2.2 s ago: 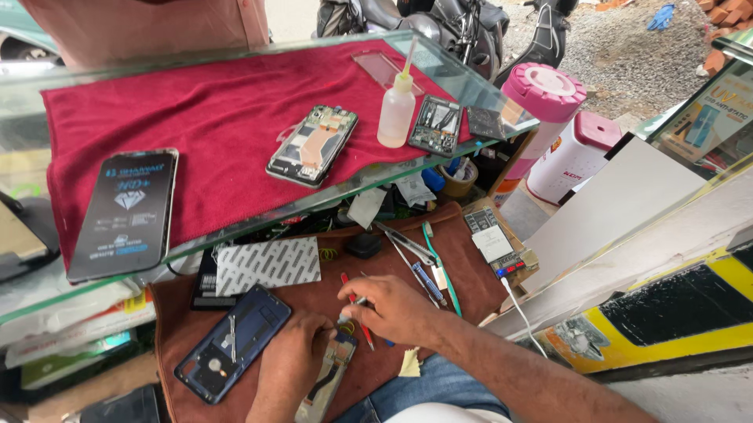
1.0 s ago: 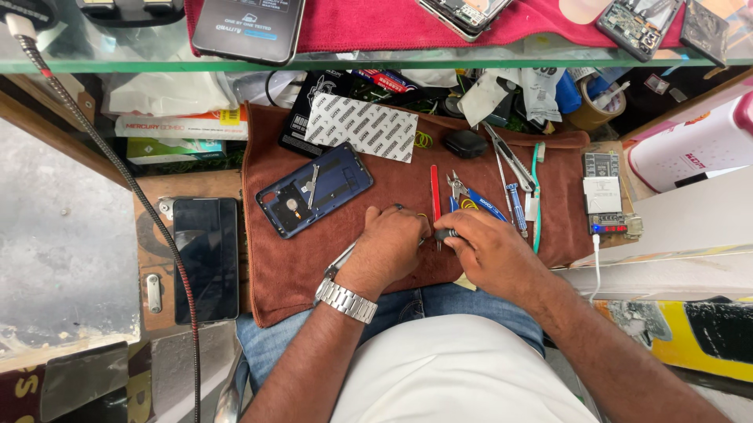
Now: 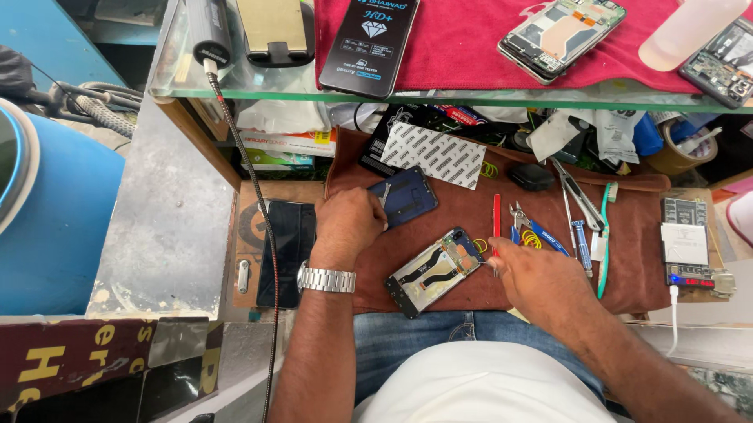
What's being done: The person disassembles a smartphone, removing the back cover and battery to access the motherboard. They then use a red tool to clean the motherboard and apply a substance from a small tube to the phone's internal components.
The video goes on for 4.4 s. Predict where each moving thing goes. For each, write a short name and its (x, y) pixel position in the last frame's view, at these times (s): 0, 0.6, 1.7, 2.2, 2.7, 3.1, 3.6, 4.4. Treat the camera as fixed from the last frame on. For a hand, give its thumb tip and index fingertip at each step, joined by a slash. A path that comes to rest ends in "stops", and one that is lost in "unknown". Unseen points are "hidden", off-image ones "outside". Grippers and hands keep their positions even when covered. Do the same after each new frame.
silver precision screwdriver: (494, 262) hidden (521, 245) (518, 241) (519, 243) (510, 245) (486, 255) hidden
opened smartphone with black flex cables: (435, 273) (435, 273) (454, 276) (453, 276) (454, 276) (453, 277) (454, 277) (437, 272)
left hand: (379, 218)/(379, 219) (423, 203)/(413, 203) (474, 249)/(478, 246) (479, 244)/(478, 243) (478, 246)/(477, 244) (474, 250)/(477, 247) (473, 261)/(474, 251) (399, 211)/(401, 208)
right hand: (496, 264)/(495, 239) (498, 264)/(495, 240) (519, 245)/(519, 229) (516, 246)/(511, 229) (513, 245)/(513, 232) (512, 254)/(502, 238) (503, 265)/(485, 251) (490, 250)/(490, 228)

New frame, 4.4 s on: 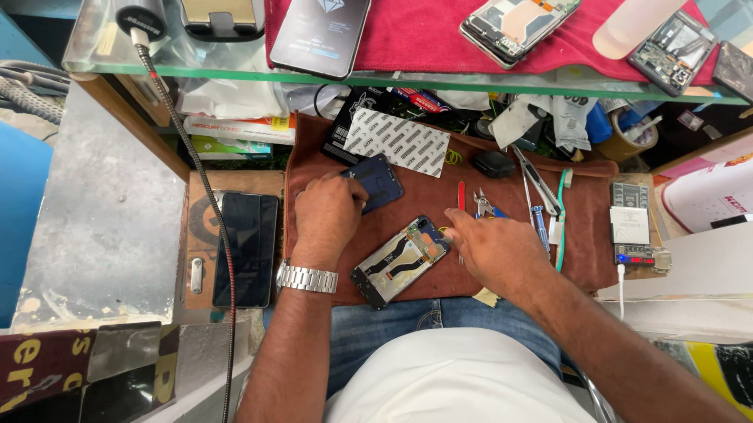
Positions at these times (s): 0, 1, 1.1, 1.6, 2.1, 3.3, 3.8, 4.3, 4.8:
left hand: (360, 200)/(362, 197) (424, 218)/(419, 216) (427, 223)/(430, 222) (420, 229)/(423, 228) (423, 232)/(425, 231) (416, 237)/(423, 226) (331, 212)/(331, 212) (349, 220)/(340, 213) (351, 216)/(335, 208)
right hand: (453, 237)/(452, 215) (454, 239)/(442, 208) (449, 232)/(448, 208) (453, 240)/(446, 219) (464, 222)/(464, 210) (435, 227)/(437, 213) (440, 231)/(430, 207) (434, 235)/(422, 205) (435, 230)/(428, 206)

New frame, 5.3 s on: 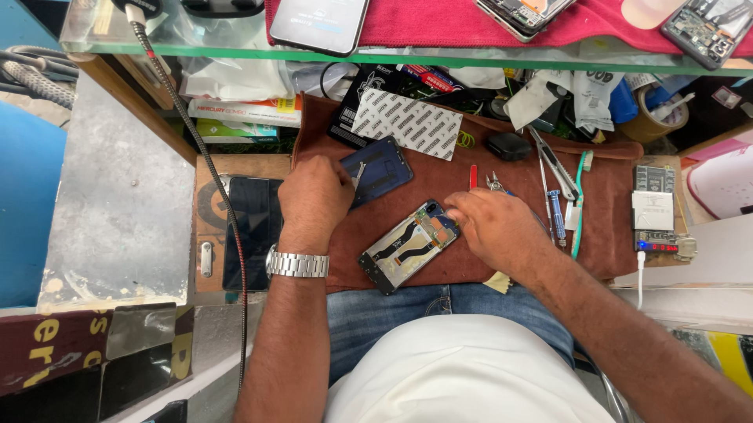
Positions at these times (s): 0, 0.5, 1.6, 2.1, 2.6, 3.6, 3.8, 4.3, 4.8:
silver precision screwdriver: hidden hidden (495, 206) (481, 217) (470, 214) (464, 225) hidden hidden hidden
opened smartphone with black flex cables: (409, 247) (409, 247) (429, 249) (430, 246) (428, 243) (409, 245) stops
left hand: (346, 185)/(344, 184) (356, 188)/(355, 190) (447, 216)/(444, 215) (451, 234)/(458, 219) (448, 231)/(453, 216) (341, 187)/(339, 185) (341, 189)/(342, 187) (347, 198)/(341, 195) (350, 209)/(340, 201)
right hand: (452, 215)/(448, 201) (443, 225)/(431, 202) (493, 214)/(483, 195) (482, 223)/(476, 209) (471, 220)/(475, 209) (468, 232)/(458, 205) (465, 227)/(467, 208) (466, 226)/(457, 200) (464, 225)/(466, 209)

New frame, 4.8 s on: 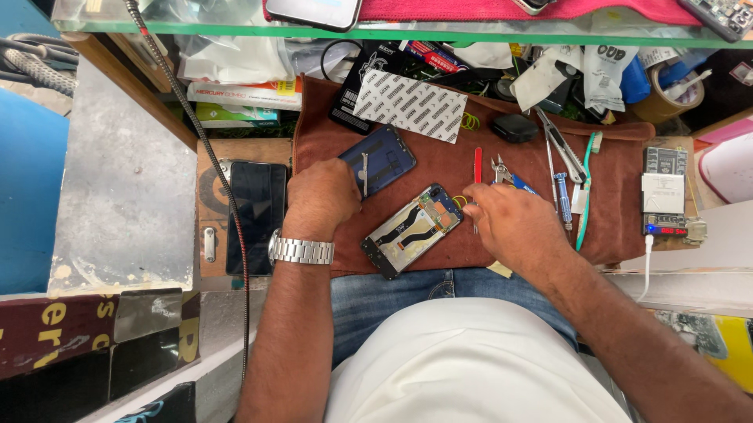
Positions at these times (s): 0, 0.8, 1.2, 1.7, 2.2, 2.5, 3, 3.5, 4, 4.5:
left hand: (353, 196)/(343, 189) (348, 196)/(355, 193) (353, 192)/(357, 192) (355, 192)/(363, 198) (362, 190)/(364, 188) (360, 198)/(363, 194) (365, 197)/(369, 194) (367, 192)/(362, 190) (354, 194)/(358, 186) (363, 193)/(368, 194)

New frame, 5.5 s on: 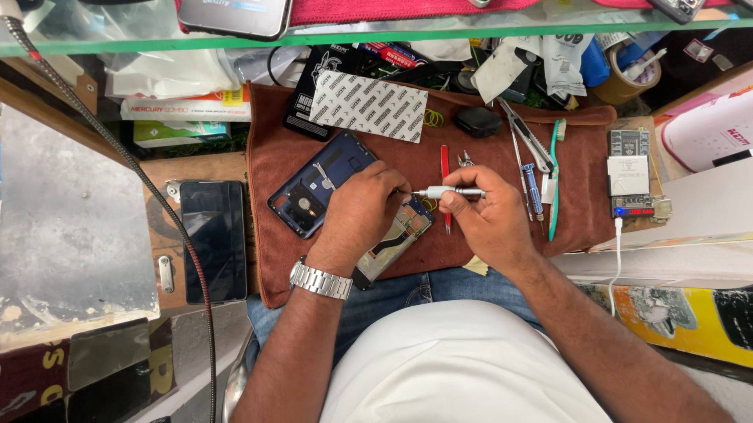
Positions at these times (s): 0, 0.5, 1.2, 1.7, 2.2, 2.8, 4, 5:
silver precision screwdriver: (451, 192) (449, 190) (426, 186) (413, 193) (406, 193) (399, 193) hidden hidden
opened smartphone with black flex cables: (392, 240) (388, 242) (388, 244) (383, 245) (359, 257) stops
left hand: (404, 195)/(403, 194) (399, 193)/(401, 191) (400, 209)/(405, 186) (392, 206)/(394, 189) (309, 197)/(298, 189) (313, 204)/(308, 200) (313, 208)/(319, 207) (332, 202)/(323, 200)
right hand: (446, 195)/(445, 183) (447, 196)/(445, 181) (428, 191)/(422, 181) (423, 196)/(411, 185) (404, 188)/(397, 161) (397, 195)/(392, 166) (395, 206)/(382, 176) (413, 192)/(402, 162)

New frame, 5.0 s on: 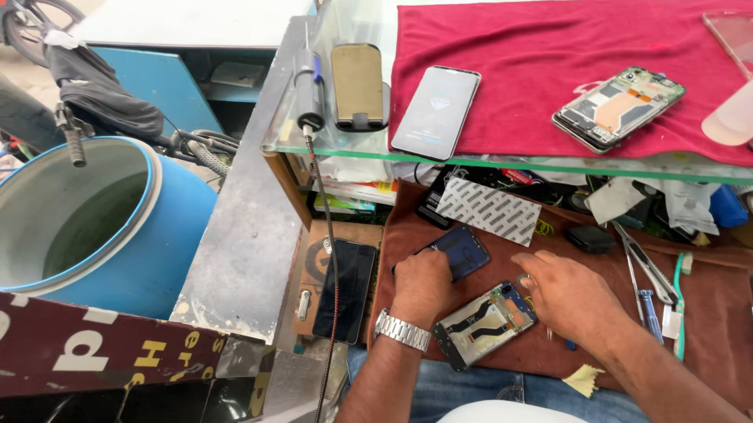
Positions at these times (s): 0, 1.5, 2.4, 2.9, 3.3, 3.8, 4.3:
silver precision screwdriver: hidden (559, 291) (555, 293) (543, 287) (547, 279) (542, 281) (534, 285)
opened smartphone with black flex cables: (485, 325) (497, 332) (496, 333) (496, 332) (500, 318) stops
left hand: (448, 275)/(441, 272) (504, 294)/(516, 272) (505, 299)/(517, 278) (511, 294)/(523, 275) (507, 301)/(529, 261) (507, 304)/(523, 274) (509, 304)/(521, 274)
right hand: (525, 281)/(517, 254) (553, 286)/(553, 276) (550, 299)/(545, 280) (541, 294)/(537, 275) (546, 286)/(541, 269) (544, 288)/(536, 274) (552, 296)/(531, 282)

